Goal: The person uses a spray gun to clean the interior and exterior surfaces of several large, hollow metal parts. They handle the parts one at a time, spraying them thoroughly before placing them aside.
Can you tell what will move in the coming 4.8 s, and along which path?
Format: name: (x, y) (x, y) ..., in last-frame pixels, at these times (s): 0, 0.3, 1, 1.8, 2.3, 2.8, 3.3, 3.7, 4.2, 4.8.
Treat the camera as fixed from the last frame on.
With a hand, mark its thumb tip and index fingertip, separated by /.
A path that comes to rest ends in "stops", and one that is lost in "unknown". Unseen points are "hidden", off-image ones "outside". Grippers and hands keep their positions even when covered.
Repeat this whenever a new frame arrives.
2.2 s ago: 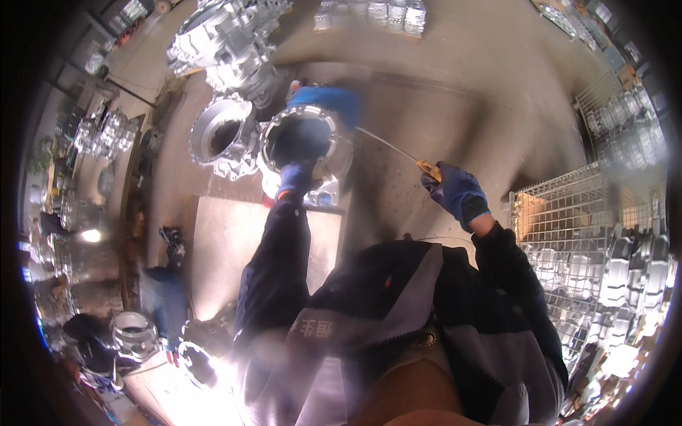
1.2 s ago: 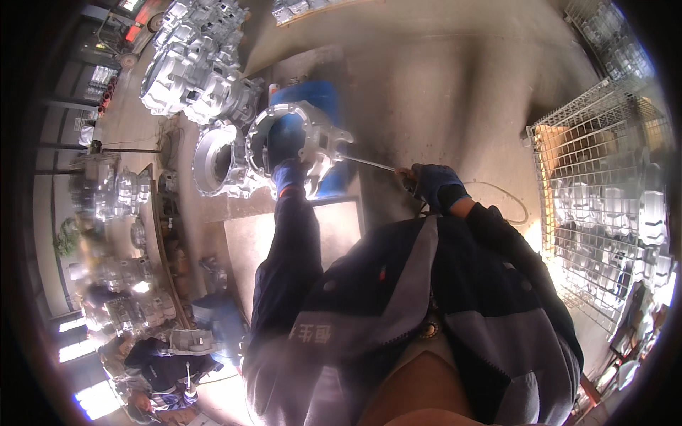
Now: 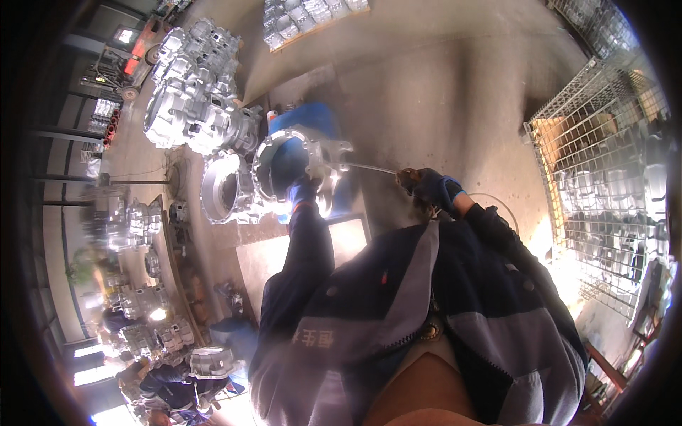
orange spray gun with long nozzle: (405, 176) (406, 176) (407, 170) (407, 166) (393, 140) (416, 137) (360, 133) (314, 176) (407, 161) (424, 174)
round hollow aluminum housing: (298, 167) (299, 166) (293, 165) (290, 170) (299, 165) (295, 171) (286, 180) (277, 189) (287, 179) (299, 163)
left hand: (320, 180)/(309, 179) (320, 179)/(310, 178) (315, 165)/(307, 165) (318, 185)/(306, 188) (326, 167)/(314, 170) (325, 159)/(314, 163) (276, 208)/(270, 208) (285, 258)/(280, 259) (319, 195)/(306, 191) (333, 170)/(319, 173)
right hand: (406, 186)/(403, 185) (406, 186)/(401, 183) (415, 183)/(411, 180) (406, 173)/(403, 176) (396, 152)/(396, 151) (420, 146)/(410, 142) (364, 142)/(368, 137) (326, 182)/(322, 175) (415, 169)/(407, 167) (432, 187)/(426, 185)

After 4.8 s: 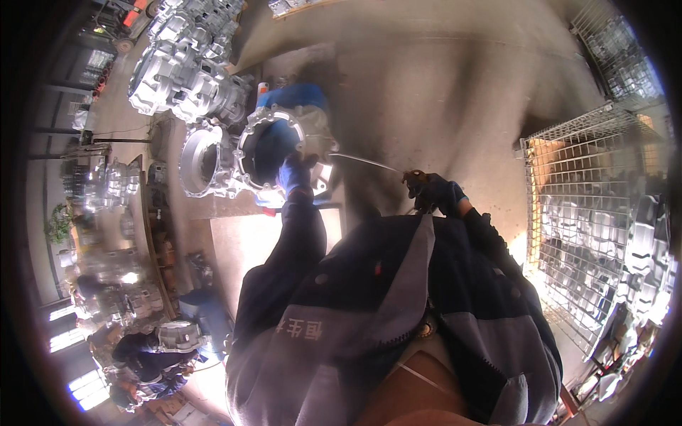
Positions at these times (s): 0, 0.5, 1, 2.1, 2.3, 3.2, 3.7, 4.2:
orange spray gun with long nozzle: (411, 177) (405, 177) (408, 174) (356, 100) (392, 108) (366, 128) (333, 126) (316, 99)
round hollow aluminum housing: (283, 150) (283, 151) (281, 155) (274, 156) (280, 154) (260, 154) (252, 156) (246, 138)
left hand: (318, 158)/(303, 159) (316, 159)/(302, 159) (256, 186)/(248, 183) (262, 167)/(261, 160) (269, 135)/(270, 127) (222, 173)/(224, 159) (214, 160)/(219, 152) (225, 119)/(216, 116)
right hand: (417, 192)/(411, 187) (410, 195)/(405, 191) (409, 187)/(406, 187) (355, 112)/(358, 108) (398, 116)/(390, 111) (376, 136)/(368, 130) (334, 129)/(337, 133) (320, 111)/(314, 115)

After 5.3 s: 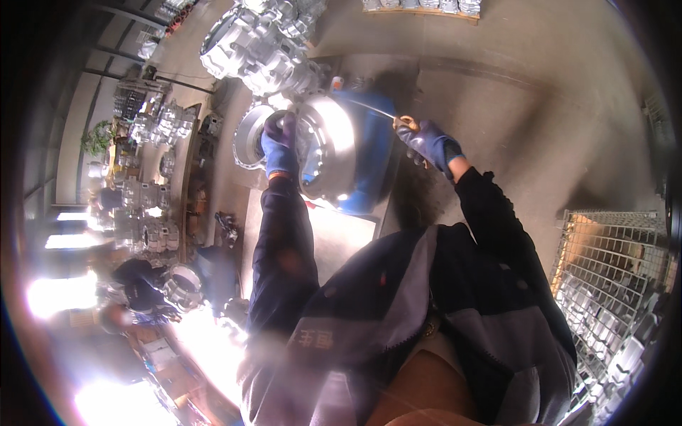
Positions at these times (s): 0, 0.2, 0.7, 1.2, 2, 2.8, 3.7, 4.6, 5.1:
orange spray gun with long nozzle: (403, 121) (411, 169) (403, 181) (417, 167) (393, 158) (399, 133) (399, 130) (388, 115) (388, 113)
left hand: (289, 115)/(286, 115) (291, 108)/(288, 110) (282, 106)/(280, 111) (282, 104)/(282, 105) (277, 108)/(282, 107) (281, 107)/(285, 108) (282, 106)/(286, 104) (296, 104)/(293, 110) (296, 107)/(290, 106)
right hand: (401, 137)/(402, 142) (408, 178)/(412, 177) (411, 199)/(407, 188) (412, 193)/(412, 176) (396, 172)/(389, 161) (390, 142)/(390, 144) (390, 138)/(389, 140) (379, 132)/(377, 111) (381, 113)/(377, 110)

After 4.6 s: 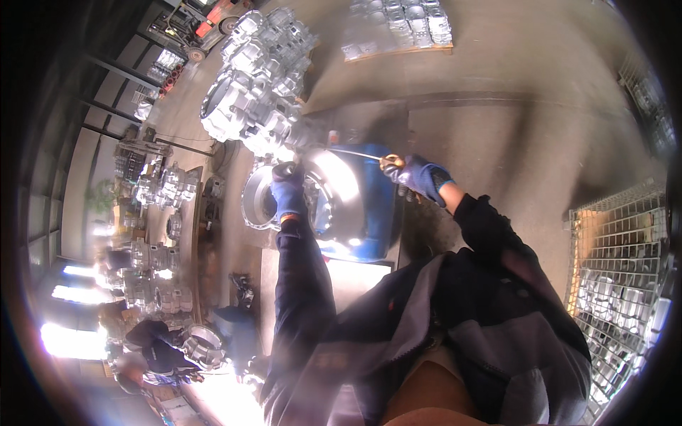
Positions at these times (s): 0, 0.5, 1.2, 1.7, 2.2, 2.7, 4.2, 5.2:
orange spray gun with long nozzle: (389, 162) (388, 160) (392, 156) (391, 159) (404, 168) (403, 174) (417, 197) (443, 254)
right hand: (383, 180)/(378, 160) (382, 161)/(377, 159) (383, 162)/(382, 163) (388, 168)/(385, 163) (398, 179)/(399, 177) (400, 185)/(398, 183) (414, 203)/(415, 208) (448, 265)/(437, 253)

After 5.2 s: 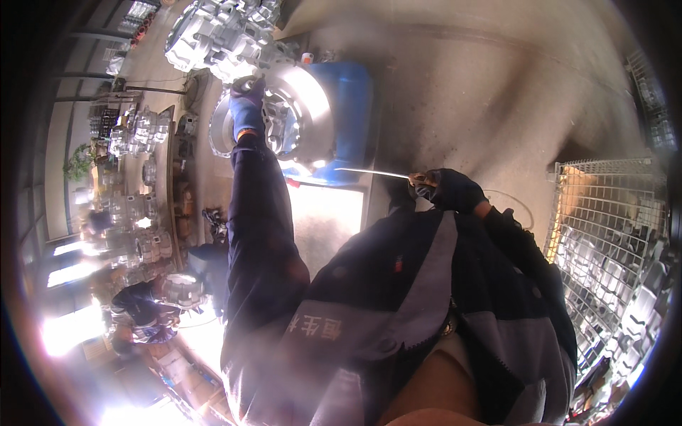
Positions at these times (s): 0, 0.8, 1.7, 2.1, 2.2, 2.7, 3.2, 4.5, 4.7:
orange spray gun with long nozzle: (419, 179) (413, 164) (391, 131) (389, 118) (390, 114) (381, 98) (376, 98) (371, 81) (387, 79)
right hand: (423, 191)/(411, 177) (423, 181)/(410, 165) (400, 146)/(389, 135) (392, 133)/(382, 122) (390, 120)/(381, 113) (375, 102)/(374, 102) (373, 107)/(374, 111) (369, 90)/(372, 90) (375, 83)/(372, 85)

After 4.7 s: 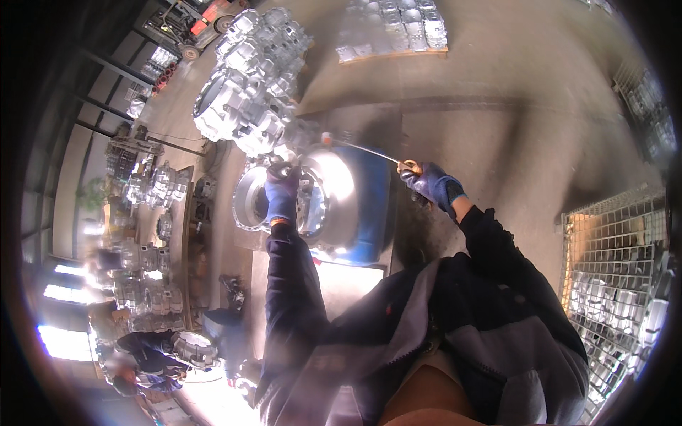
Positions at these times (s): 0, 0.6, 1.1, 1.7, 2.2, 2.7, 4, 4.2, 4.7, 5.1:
orange spray gun with long nozzle: (407, 166) (394, 168) (402, 169) (406, 182) (406, 184) (487, 202) (471, 173) (472, 207) (469, 183) (489, 190)
round hollow aluminum housing: (318, 201) (316, 201) (317, 201) (316, 204) (316, 202) (302, 224) (335, 220) (328, 225) (330, 215) (310, 194)
left hand: (296, 170)/(287, 165) (295, 168)/(285, 165) (296, 169)/(287, 166) (295, 169)/(286, 167) (293, 168)/(283, 164) (254, 233)/(249, 233) (380, 261)/(370, 256) (367, 269)/(348, 260) (371, 222)/(366, 225) (312, 210)/(298, 197)
right hand: (397, 171)/(394, 172) (392, 176)/(391, 178) (393, 175)/(392, 178) (401, 195)/(399, 191) (403, 192)/(403, 197) (486, 213)/(479, 206) (469, 187)/(468, 184) (475, 218)/(471, 213) (468, 194)/(460, 190) (485, 197)/(480, 196)

